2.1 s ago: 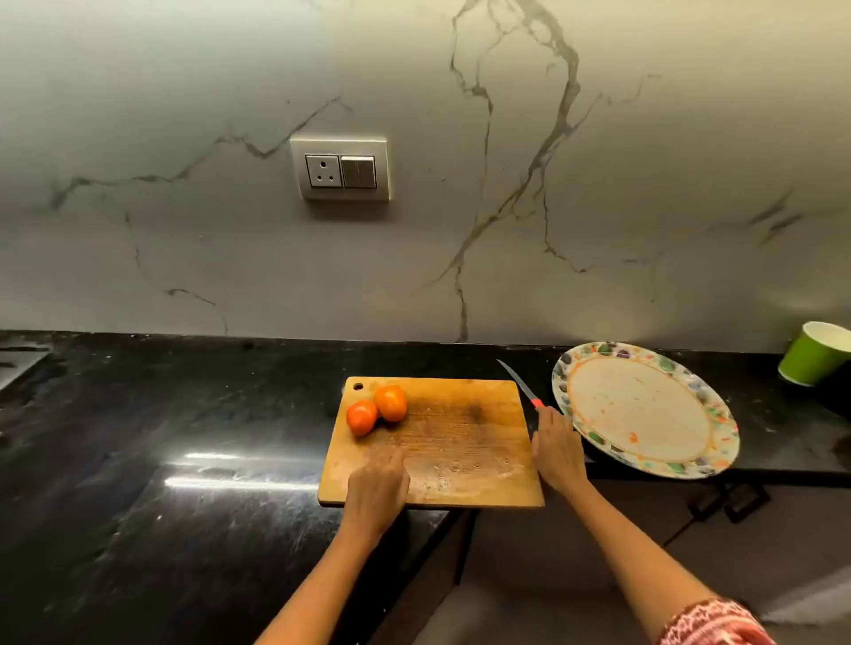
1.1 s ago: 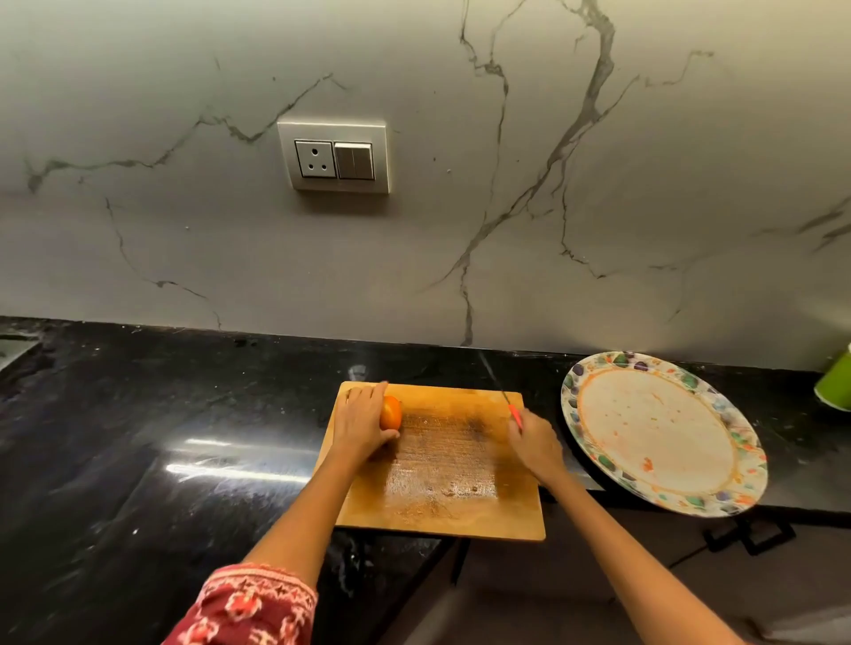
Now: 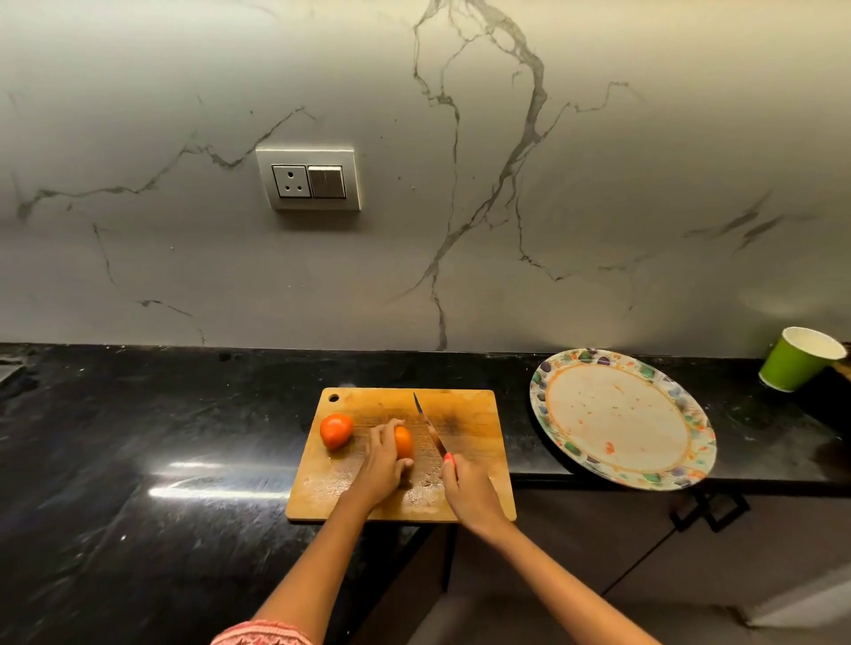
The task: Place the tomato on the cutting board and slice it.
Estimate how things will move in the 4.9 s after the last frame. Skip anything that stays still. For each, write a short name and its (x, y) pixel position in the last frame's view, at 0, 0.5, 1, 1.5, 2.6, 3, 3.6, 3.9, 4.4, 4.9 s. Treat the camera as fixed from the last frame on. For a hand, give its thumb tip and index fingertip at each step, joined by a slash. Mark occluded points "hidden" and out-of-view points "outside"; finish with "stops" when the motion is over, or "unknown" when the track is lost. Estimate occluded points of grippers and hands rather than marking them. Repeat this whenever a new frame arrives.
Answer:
red-handled knife: (439, 443) (426, 458) (419, 454) (423, 445) (416, 451) (422, 454) (425, 461) stops
right hand: (446, 457)/(441, 480) (431, 469)/(430, 478) (424, 473)/(425, 468) (426, 460)/(428, 463) (424, 471)/(422, 468) (433, 474)/(429, 470) (436, 483)/(432, 480) (436, 486)/(431, 482) (441, 493)/(435, 482) (432, 485)/(429, 477)

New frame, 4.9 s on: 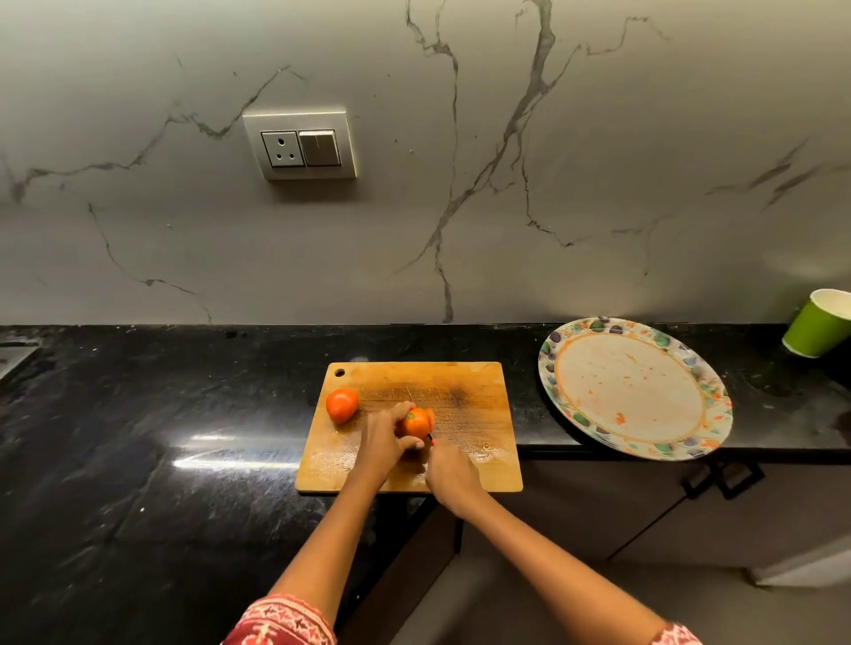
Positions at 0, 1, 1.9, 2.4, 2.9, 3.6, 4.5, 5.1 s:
red-handled knife: (431, 440) (431, 427) (427, 418) (426, 422) (427, 440) (430, 447) (433, 428) (434, 423)
right hand: (438, 458)/(435, 449) (435, 445)/(432, 439) (431, 438)/(433, 438) (428, 439)/(429, 439) (432, 461)/(433, 446) (440, 470)/(434, 458) (441, 451)/(442, 454) (440, 441)/(442, 447)

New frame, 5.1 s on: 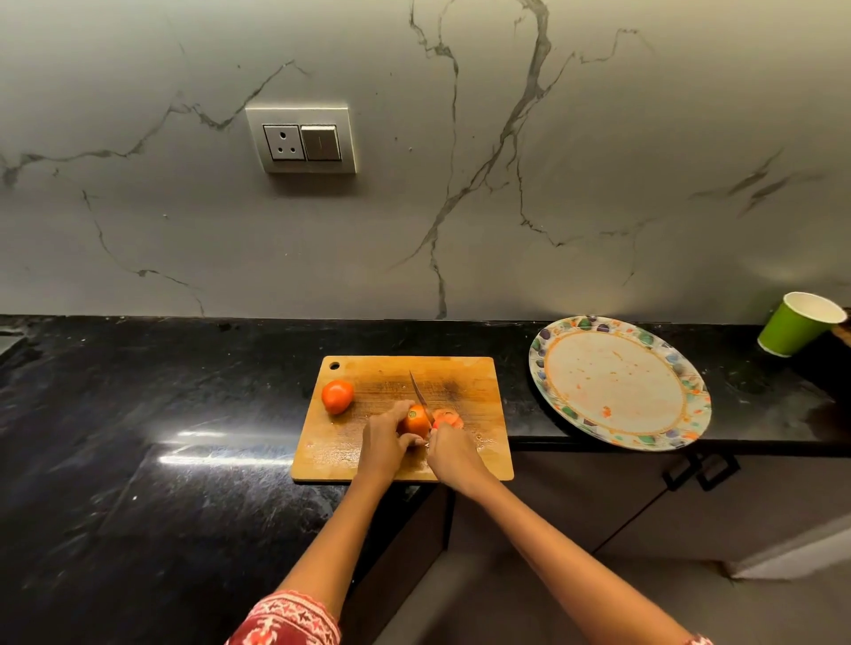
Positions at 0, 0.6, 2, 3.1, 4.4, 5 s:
red-handled knife: (428, 414) (428, 423) (427, 441) (437, 425) (427, 419) (426, 429)
right hand: (435, 431)/(436, 437) (437, 445)/(437, 446) (431, 463)/(431, 457) (447, 439)/(447, 442) (437, 444)/(439, 433) (432, 447)/(433, 442)

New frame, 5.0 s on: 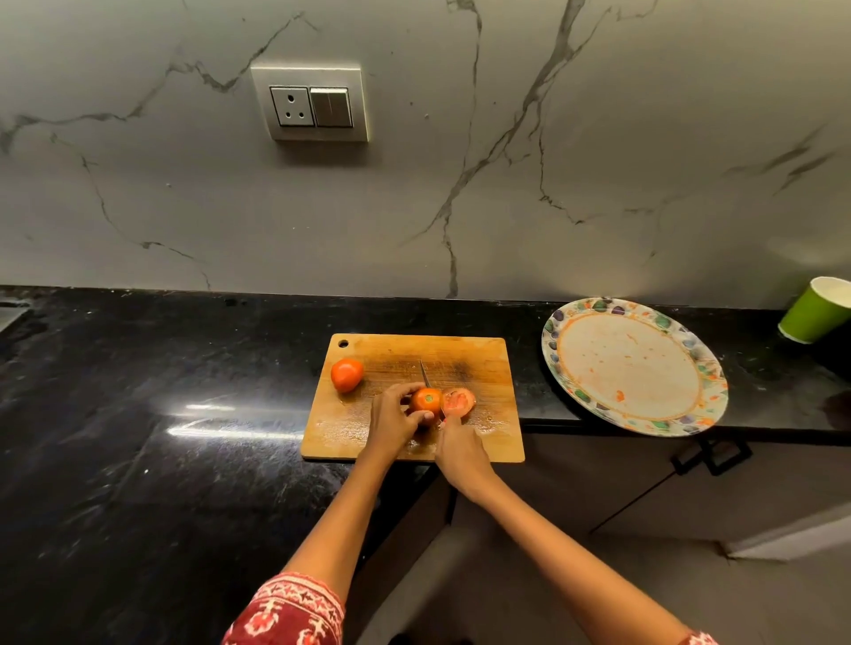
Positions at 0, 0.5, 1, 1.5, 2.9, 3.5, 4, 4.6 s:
red-handled knife: (437, 410) (430, 414) (436, 427) (453, 441) (444, 409) (440, 404) (436, 401) (444, 426)
right hand: (443, 428)/(444, 423) (436, 428)/(437, 425) (441, 445)/(442, 438) (459, 454)/(459, 459) (453, 426)/(455, 429) (452, 430)/(450, 428) (444, 418)/(446, 417) (447, 443)/(447, 447)

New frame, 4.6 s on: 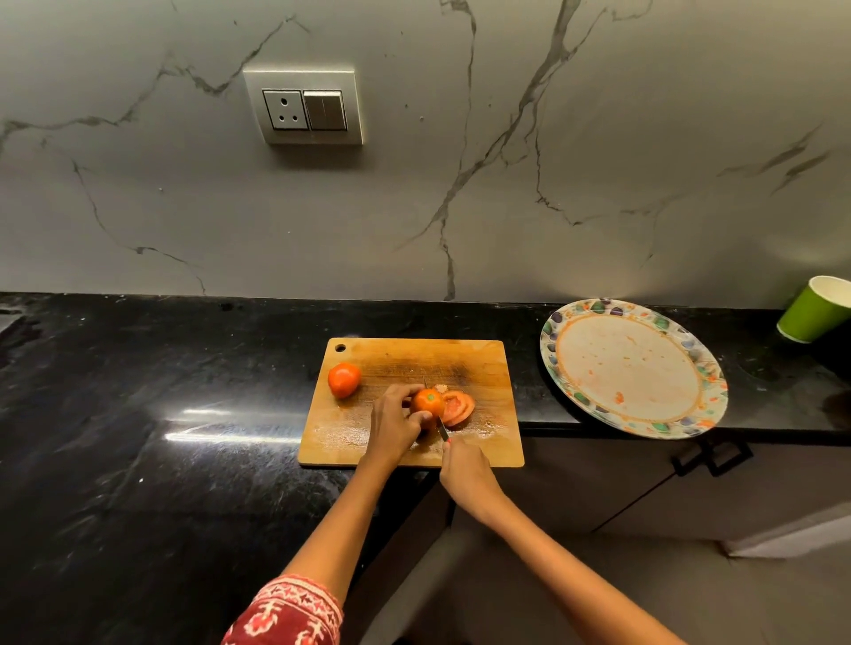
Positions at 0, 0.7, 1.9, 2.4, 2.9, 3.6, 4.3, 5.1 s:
red-handled knife: (443, 431) (435, 432) (437, 405) (439, 407) (439, 412) (433, 402) (434, 416) (454, 414)
right hand: (446, 448)/(446, 452) (445, 448)/(441, 442) (447, 421)/(450, 427) (450, 426)/(452, 428) (450, 432)/(452, 428) (444, 420)/(445, 417) (444, 437)/(445, 434) (464, 433)/(465, 440)

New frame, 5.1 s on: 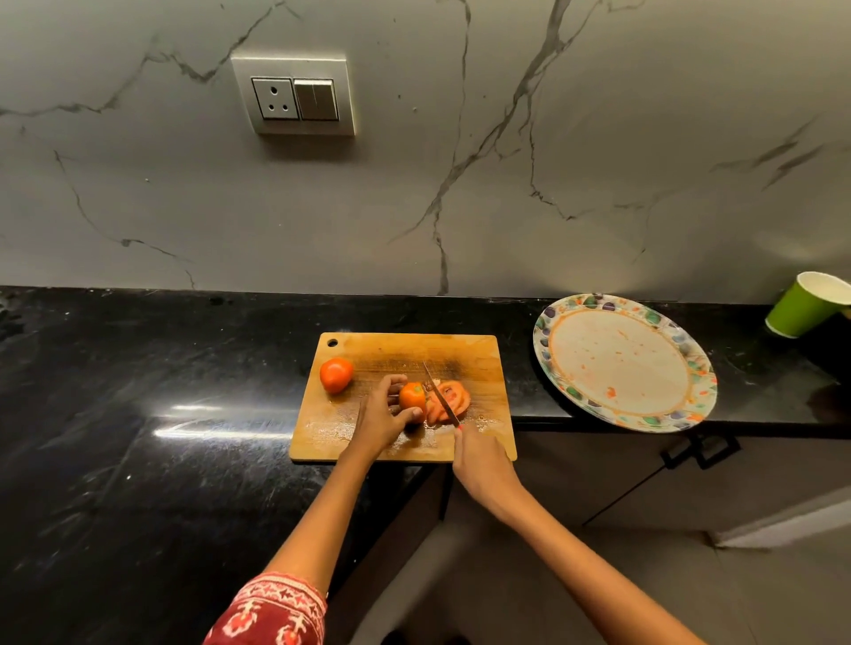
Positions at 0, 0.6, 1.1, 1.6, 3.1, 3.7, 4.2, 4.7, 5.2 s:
red-handled knife: (447, 408) (433, 406) (429, 402) (422, 397) (444, 423) (437, 408) (429, 404) (430, 397) (433, 404)
left hand: (417, 411)/(406, 380) (422, 411)/(410, 385) (421, 412)/(412, 388) (419, 414)/(408, 389) (423, 430)/(424, 383) (435, 422)/(418, 391) (432, 424)/(415, 395) (433, 425)/(417, 399) (422, 408)/(422, 393)
right hand: (457, 427)/(458, 435) (449, 426)/(448, 423) (439, 420)/(442, 421) (431, 416)/(431, 414) (452, 439)/(453, 449) (446, 422)/(448, 433) (439, 425)/(442, 424) (436, 414)/(439, 416) (438, 421)/(441, 421)

